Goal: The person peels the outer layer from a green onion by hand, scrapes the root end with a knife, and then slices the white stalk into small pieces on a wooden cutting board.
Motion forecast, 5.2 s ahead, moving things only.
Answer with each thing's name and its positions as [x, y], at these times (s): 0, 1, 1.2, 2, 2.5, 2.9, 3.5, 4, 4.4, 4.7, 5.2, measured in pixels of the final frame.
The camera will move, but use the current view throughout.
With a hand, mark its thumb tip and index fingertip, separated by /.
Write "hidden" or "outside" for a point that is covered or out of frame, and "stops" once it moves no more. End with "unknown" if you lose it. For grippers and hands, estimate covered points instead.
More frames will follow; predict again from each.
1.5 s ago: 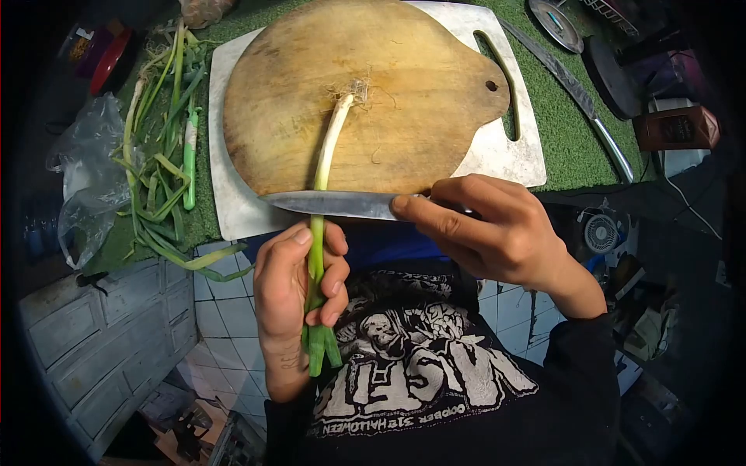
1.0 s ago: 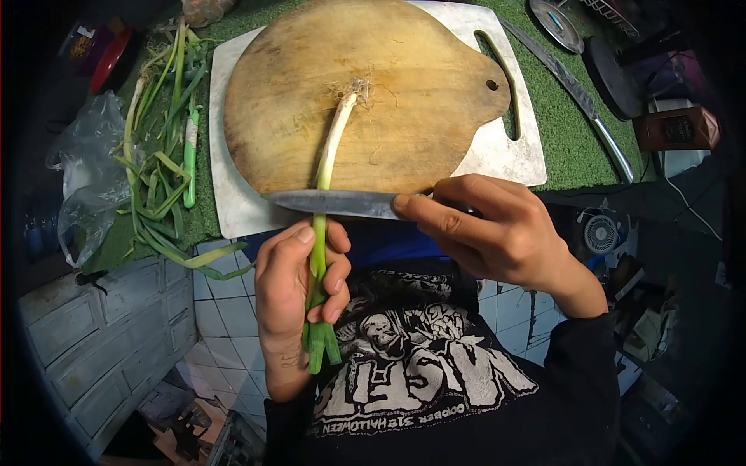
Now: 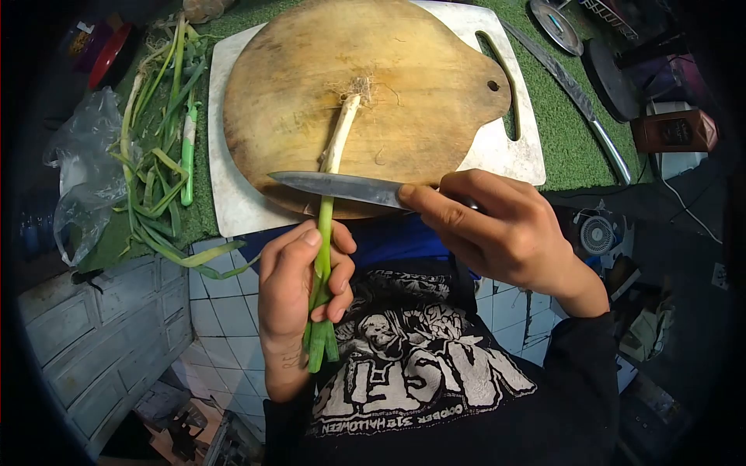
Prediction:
smaller steel kitchen knife: [396, 195] [407, 170] [405, 170] [408, 179] [426, 142] [441, 124] [429, 165] [426, 161] [431, 150] [434, 138] [459, 116]
left hand: [305, 225]/[345, 244] [307, 224]/[346, 243] [307, 224]/[346, 243] [308, 222]/[346, 242] [308, 221]/[345, 242] [308, 221]/[345, 243] [325, 224]/[356, 238] [326, 227]/[357, 239] [324, 227]/[354, 242] [323, 227]/[353, 242] [312, 224]/[347, 242]
right hand: [444, 219]/[414, 183] [452, 207]/[417, 168] [455, 197]/[416, 168] [457, 209]/[427, 166] [468, 184]/[438, 146] [478, 171]/[450, 137] [475, 205]/[441, 164] [468, 196]/[440, 156] [470, 189]/[443, 149] [469, 178]/[446, 139] [484, 163]/[464, 123]

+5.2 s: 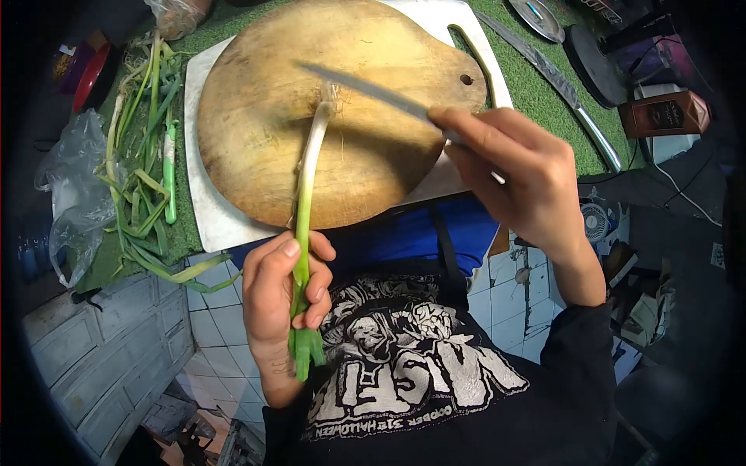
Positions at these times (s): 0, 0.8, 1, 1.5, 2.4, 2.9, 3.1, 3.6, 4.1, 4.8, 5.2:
green onion: [303, 220] [297, 223] [298, 223] [299, 224] [298, 227] [310, 228] [322, 217] [326, 224] [321, 220] [316, 221] [314, 225]
smaller steel kitchen knife: [427, 115] [407, 163] [411, 159] [421, 150] [427, 152] [412, 205] [406, 234] [422, 195] [401, 226] [394, 229] [405, 202]
left hand: [287, 236]/[324, 251] [275, 231]/[300, 251] [276, 231]/[302, 253] [276, 232]/[309, 254] [277, 237]/[291, 255] [292, 241]/[330, 255] [309, 243]/[340, 250] [323, 245]/[342, 236] [310, 241]/[341, 245] [301, 239]/[337, 248] [302, 236]/[336, 248]
right hand: [457, 162]/[431, 123] [450, 199]/[422, 157] [451, 193]/[426, 150] [456, 183]/[433, 146] [455, 193]/[433, 153] [453, 221]/[424, 192] [451, 250]/[417, 223] [462, 219]/[433, 191] [444, 244]/[413, 217] [439, 247]/[407, 217] [443, 235]/[412, 200]

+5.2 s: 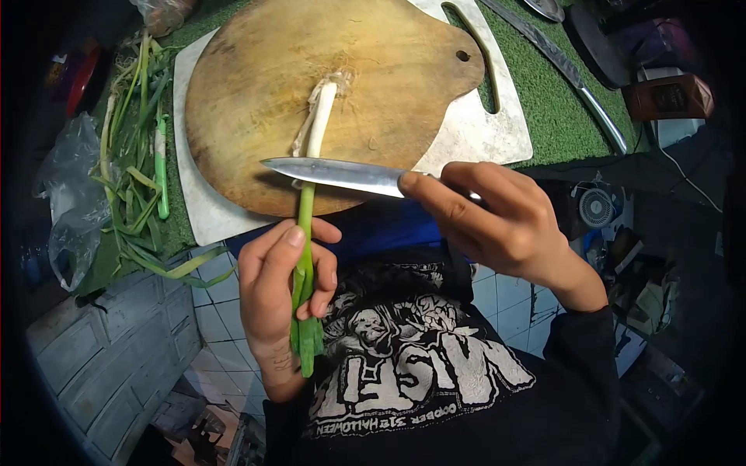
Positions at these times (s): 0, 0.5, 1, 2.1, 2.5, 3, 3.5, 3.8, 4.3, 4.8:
green onion: [305, 212] [304, 213] [303, 212] [296, 213] [300, 211] [309, 213] [349, 204] [409, 202] [435, 197] [447, 197]
smaller steel kitchen knife: [399, 183] [397, 178] [394, 189] [408, 142] [414, 114] [446, 90] [489, 26] [527, 22] stops
left hand: [293, 224]/[330, 236] [291, 225]/[329, 237] [288, 223]/[327, 237] [274, 221]/[315, 237] [283, 226]/[323, 241] [296, 235]/[330, 241] [348, 243]/[362, 219] [401, 244]/[399, 214] [372, 135]/[370, 104] [253, 60]/[251, 44]
right hand: [443, 219]/[407, 182] [443, 209]/[410, 169] [444, 208]/[411, 170] [446, 188]/[417, 144] [446, 168]/[420, 124] [473, 130]/[456, 87] [500, 54]/[499, 20] [402, 180]/[383, 169] [419, 209]/[392, 187] [423, 172]/[383, 169]

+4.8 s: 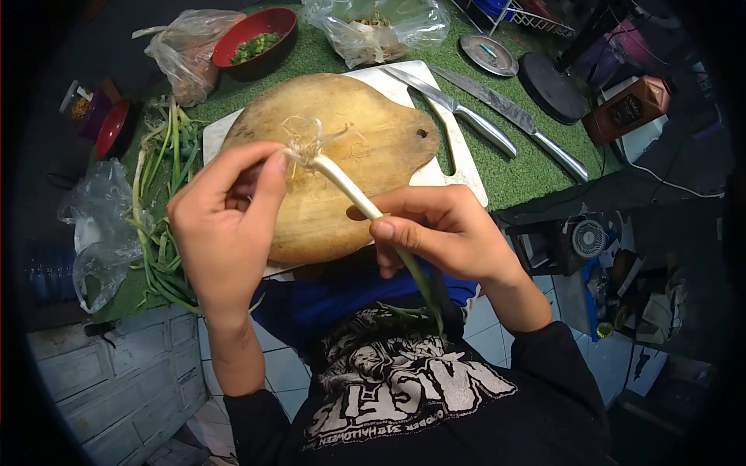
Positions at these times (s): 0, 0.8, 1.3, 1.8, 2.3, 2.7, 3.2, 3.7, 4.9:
green onion: [394, 239] [317, 205] [252, 220] [242, 231] [247, 232] [247, 232] [247, 234] [247, 233] [255, 236]
smaller steel kitchen knife: [453, 106] [453, 106] [453, 106] [467, 112] [344, 211] [338, 202] [337, 216] [323, 207] [318, 215]
left hand: [277, 161]/[275, 149] [306, 169]/[304, 171] [268, 191]/[270, 189] [260, 204]/[262, 209] [262, 207]/[260, 209] stops
right hand: [375, 225]/[357, 226] [302, 210]/[325, 191] [454, 121]/[472, 85] [479, 141]/[480, 121] [363, 232]/[367, 212] [368, 236]/[334, 182] [368, 253]/[332, 189] [356, 237]/[317, 186] [349, 254]/[332, 212]

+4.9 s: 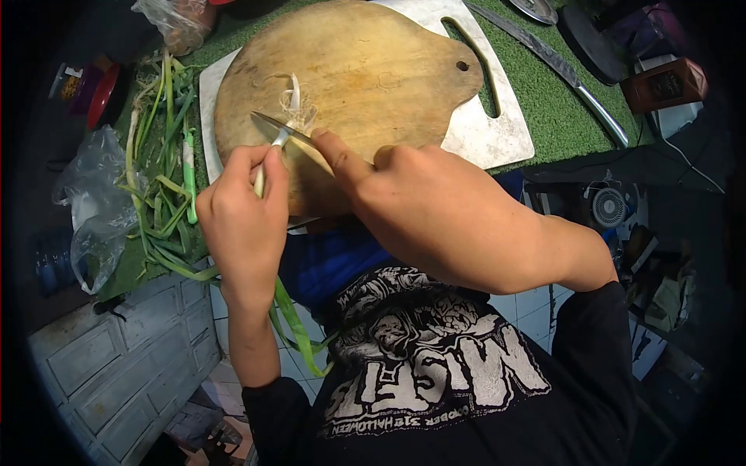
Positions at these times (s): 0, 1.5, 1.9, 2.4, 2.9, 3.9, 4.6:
green onion: [259, 186] [166, 197] [120, 136] outside outside [112, 111] [274, 166]
smaller steel kitchen knife: [338, 156] [474, 8] [474, 8] [474, 8] [474, 8] [474, 8] [529, 63]
green onion root end: [297, 113] hidden outside hidden hidden hidden hidden
left hand: [272, 152]/[260, 151] [194, 128]/[196, 128] outside outside outside [210, 20]/outside [377, 110]/[375, 86]
right hand: [380, 204]/[357, 151] [301, 129]/[293, 116] outside outside unknown

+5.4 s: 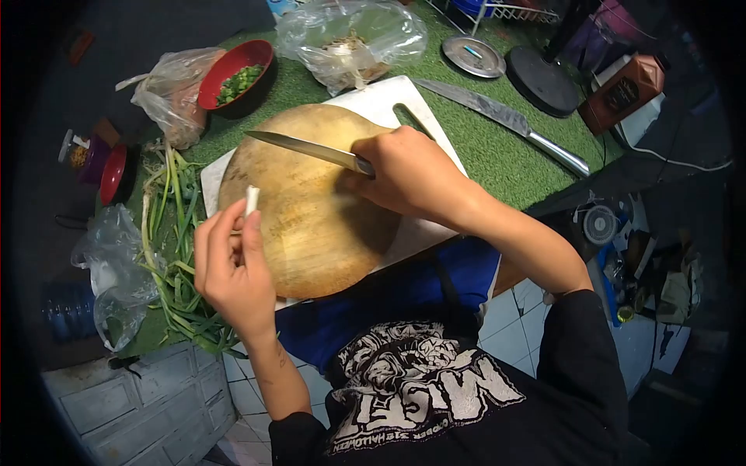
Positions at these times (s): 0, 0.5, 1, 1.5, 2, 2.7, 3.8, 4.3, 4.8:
green onion: [235, 250] [261, 271] [270, 258] [277, 255] [279, 251] [280, 249] [305, 227] stops
smaller steel kitchen knife: [354, 163] [366, 8] [382, 9] [409, 188] [438, 164] [388, 216] [399, 227] [394, 204] [372, 206]
left hand: [249, 215]/[240, 202] [331, 217]/[324, 204] [338, 203]/[330, 192] [339, 202]/[336, 193] [340, 203]/[336, 190] [341, 202]/[336, 191] [339, 199]/[333, 189] stops
right hand: [351, 183]/[369, 170] [342, 28]/[363, 27] [367, 20]/[379, 30] [411, 193]/[386, 144] [439, 174]/[414, 130] [422, 261]/[387, 196] [436, 272]/[400, 211] [422, 251]/[391, 185] [405, 255]/[376, 190]

